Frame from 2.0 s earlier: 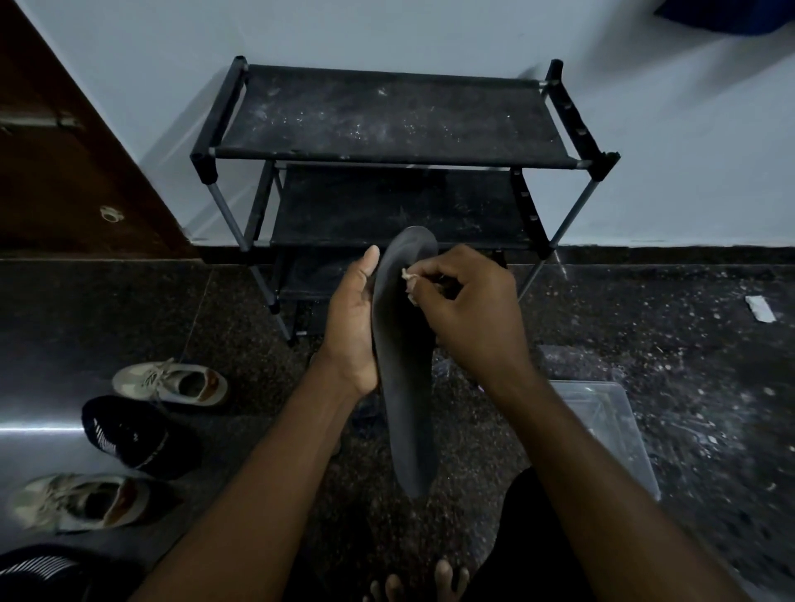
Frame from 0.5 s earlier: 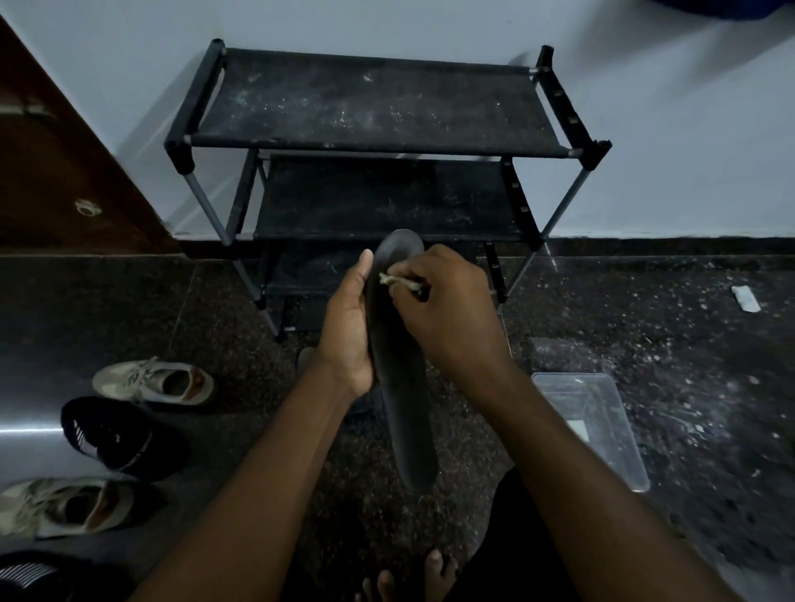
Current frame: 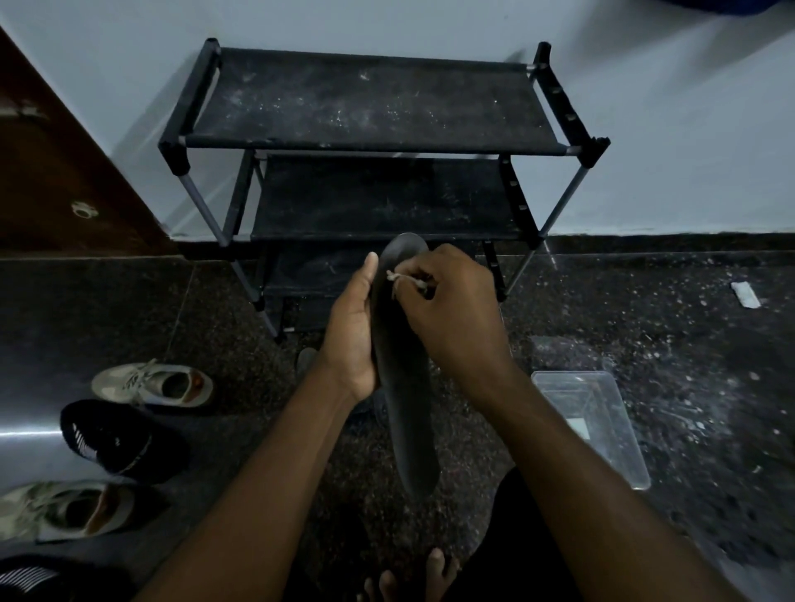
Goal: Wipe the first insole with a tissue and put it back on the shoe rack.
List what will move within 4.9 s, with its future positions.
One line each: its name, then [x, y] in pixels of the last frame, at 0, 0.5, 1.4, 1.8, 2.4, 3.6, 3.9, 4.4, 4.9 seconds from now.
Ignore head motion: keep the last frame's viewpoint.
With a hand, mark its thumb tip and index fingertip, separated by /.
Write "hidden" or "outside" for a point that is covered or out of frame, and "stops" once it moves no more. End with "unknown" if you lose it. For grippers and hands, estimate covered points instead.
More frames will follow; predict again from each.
small crumpled tissue: [397, 278] [397, 277] [406, 271] [404, 273] [410, 274] [418, 259] [417, 264] [397, 277] [405, 266]
left hand: [375, 261]/[426, 270] [367, 254]/[420, 266] [375, 256]/[429, 268] [359, 245]/[422, 264] [366, 247]/[431, 268] stops
right hand: [402, 275]/[396, 275] [400, 276]/[396, 276] [414, 267]/[408, 266] [408, 271]/[400, 266] [413, 270]/[409, 269] [424, 254]/[422, 261] [421, 259]/[422, 263] [401, 274]/[403, 277] [408, 264]/[407, 258]

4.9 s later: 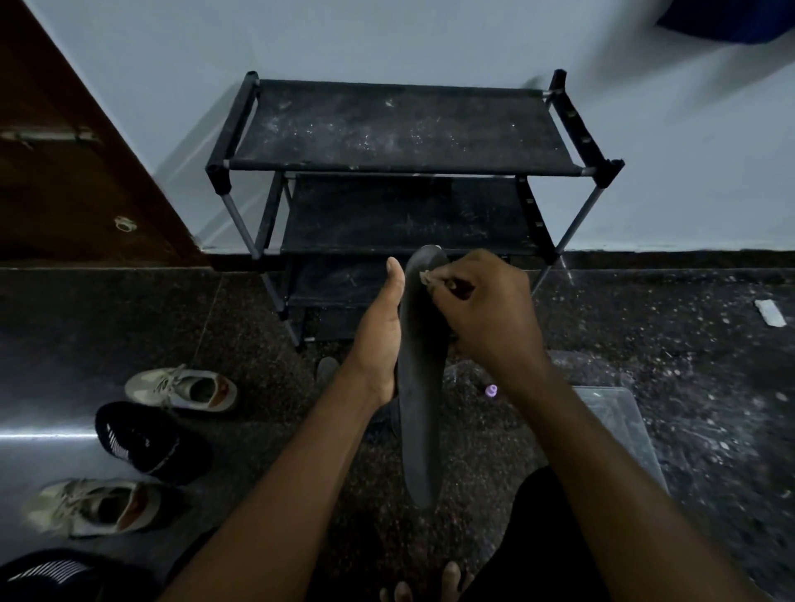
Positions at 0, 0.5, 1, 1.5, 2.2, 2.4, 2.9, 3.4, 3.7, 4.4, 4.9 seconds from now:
plain dark grey insole: [420, 375] [423, 375] [428, 376] [431, 379] [434, 384] [430, 384] [429, 385] [428, 383] [427, 386] [404, 357] [398, 349]
small crumpled tissue: [429, 279] [441, 272] [455, 264] [445, 259] [446, 261] [419, 274] [417, 277] [444, 260] [430, 270] [435, 301] [420, 329]
left hand: [393, 263]/[444, 279] [399, 263]/[449, 276] [404, 267]/[454, 279] [416, 271]/[460, 279] [400, 269]/[455, 284] [390, 269]/[448, 281] [390, 269]/[450, 282] [402, 269]/[459, 282] [395, 265]/[459, 279] [380, 260]/[428, 279] [365, 260]/[413, 269]
right hand: [432, 277]/[430, 272] [446, 272]/[444, 265] [461, 260]/[458, 259] [452, 257]/[448, 253] [452, 260]/[448, 253] [427, 275]/[424, 267] [424, 275]/[419, 268] [452, 256]/[448, 251] [435, 266]/[429, 261] [440, 290]/[434, 291] [419, 320]/[417, 319]

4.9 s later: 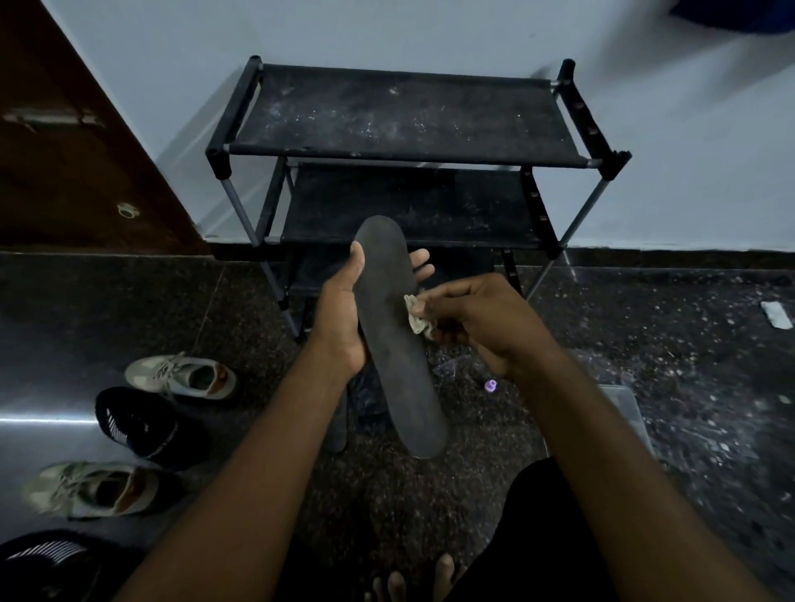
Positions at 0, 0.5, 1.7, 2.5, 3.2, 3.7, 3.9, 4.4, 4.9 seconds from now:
plain dark grey insole: [395, 338] [438, 303] [549, 399] [548, 333] [461, 180] [380, 110] [367, 113] stops
small crumpled tissue: [416, 315] [460, 288] [597, 467] [581, 470] stops
left hand: [364, 246]/[412, 257] [429, 297]/[438, 292] [542, 392]/[543, 389] [540, 323]/[543, 318] [441, 180]/[436, 185] [366, 111]/[355, 118] [353, 117]/[339, 124] [359, 106]/[349, 123] [372, 193]/[362, 201]
right hand: [416, 308]/[414, 308] [468, 285]/[463, 285] [605, 459]/[601, 460] [572, 342]/[568, 341] [486, 182]/[485, 188] [395, 115]/[406, 119] [383, 109]/[396, 113] [397, 121]/[410, 133] [416, 180]/[417, 188]

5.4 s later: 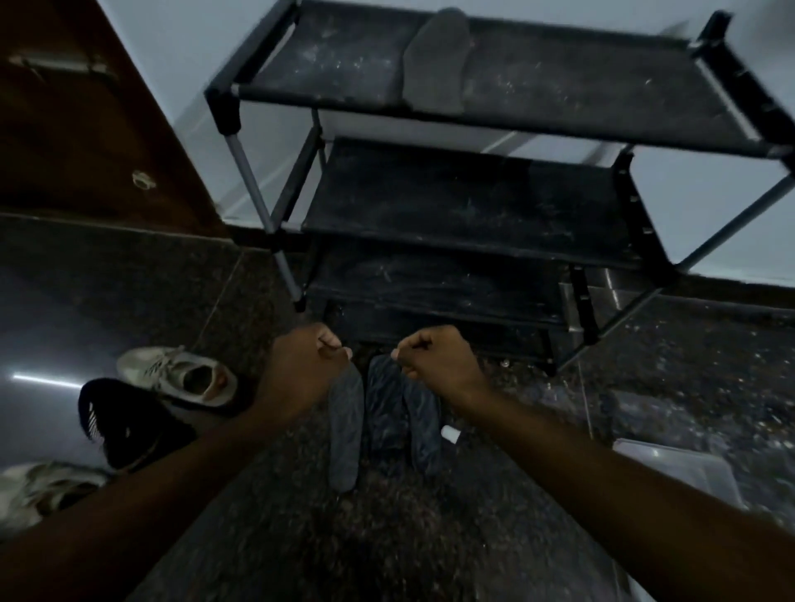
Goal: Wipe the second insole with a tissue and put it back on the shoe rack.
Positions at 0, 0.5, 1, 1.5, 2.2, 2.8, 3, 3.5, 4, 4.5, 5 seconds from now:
small crumpled tissue: [658, 567] [658, 567] [658, 567] [658, 567] [658, 567] [663, 559] [664, 556] [668, 550] [667, 506] [610, 401] [491, 376]
grey insole with line pattern: [345, 425] [345, 425] [346, 422] [356, 414] [495, 405] [572, 458] [584, 479] [593, 491] [579, 429] [519, 352] [449, 290]
left hand: [347, 349]/[333, 357] [337, 432]/[326, 421] [337, 449]/[329, 446] [338, 446]/[330, 440] [495, 406]/[488, 396] [572, 462]/[574, 451] [583, 483]/[585, 474] [590, 497]/[606, 492] [585, 426]/[588, 425] [508, 333]/[554, 380] [425, 285]/[516, 305]
right hand: [396, 350]/[399, 363] [356, 430]/[357, 436] [352, 444]/[360, 437] [365, 433]/[370, 428] [505, 438]/[510, 435] [620, 497]/[617, 506] [673, 557]/[667, 564] [672, 575]/[667, 577] [673, 499]/[668, 508] [627, 400]/[624, 407] [500, 376]/[491, 351]

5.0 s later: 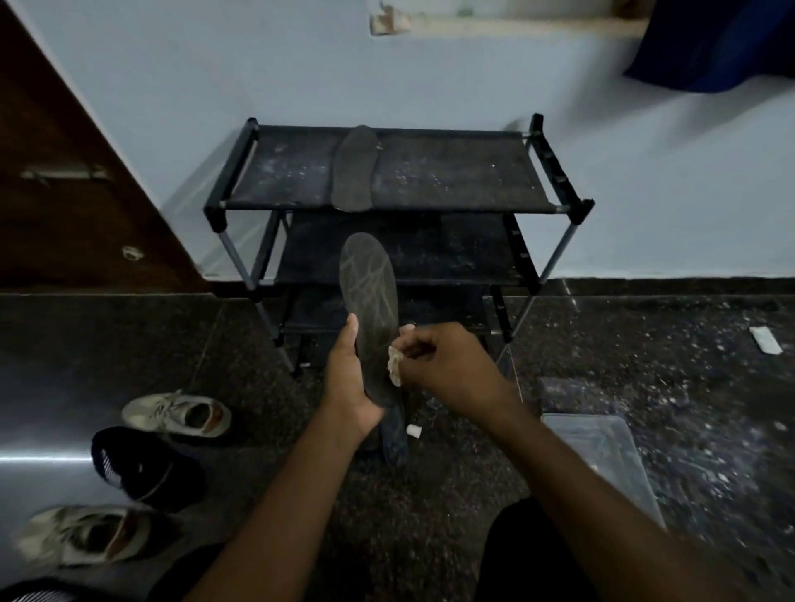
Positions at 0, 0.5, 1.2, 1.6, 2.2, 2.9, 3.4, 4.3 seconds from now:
small crumpled tissue: [395, 365] [365, 366] [360, 382] [363, 384] [371, 374] [385, 377] [365, 386] [375, 391]
grey insole with line pattern: [373, 318] [368, 299] [375, 299] [377, 304] [387, 307] [382, 315] [380, 315] [375, 320]
left hand: [355, 317]/[408, 322] [346, 300]/[392, 313] [355, 303]/[404, 315] [357, 305]/[407, 319] [364, 309]/[414, 323] [361, 309]/[402, 315] [361, 309]/[403, 318] [352, 297]/[404, 310]
right hand: [397, 363]/[392, 350] [376, 370]/[369, 360] [381, 384]/[364, 376] [378, 383]/[366, 376] [384, 373]/[375, 365] [398, 377]/[389, 374] [376, 387]/[368, 380] [387, 391]/[380, 388]

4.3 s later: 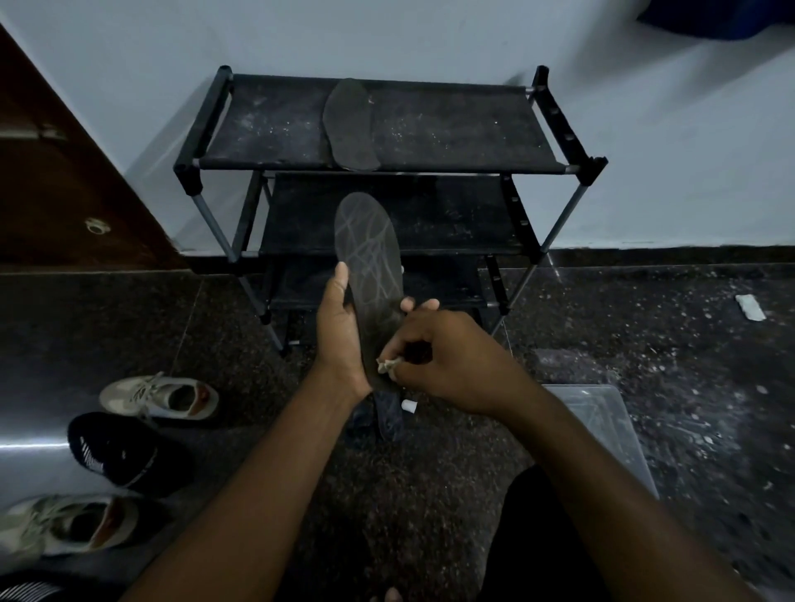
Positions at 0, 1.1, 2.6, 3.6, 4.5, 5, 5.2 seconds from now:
small crumpled tissue: [386, 366] [388, 350] [392, 340] [383, 348] [399, 332] [405, 331] [407, 340]
grey insole with line pattern: [374, 290] [382, 293] [389, 293] [391, 294] [397, 293] [392, 290] [387, 290]
left hand: [349, 265]/[405, 279] [345, 270]/[409, 278] [353, 269]/[416, 280] [358, 271]/[417, 282] [363, 270]/[425, 283] [353, 272]/[420, 280] [349, 269]/[417, 278]
right hand: [392, 366]/[384, 363] [391, 348]/[386, 346] [394, 338]/[387, 334] [388, 347]/[383, 344] [404, 330]/[396, 330] [410, 330]/[403, 332] [413, 337]/[405, 339]

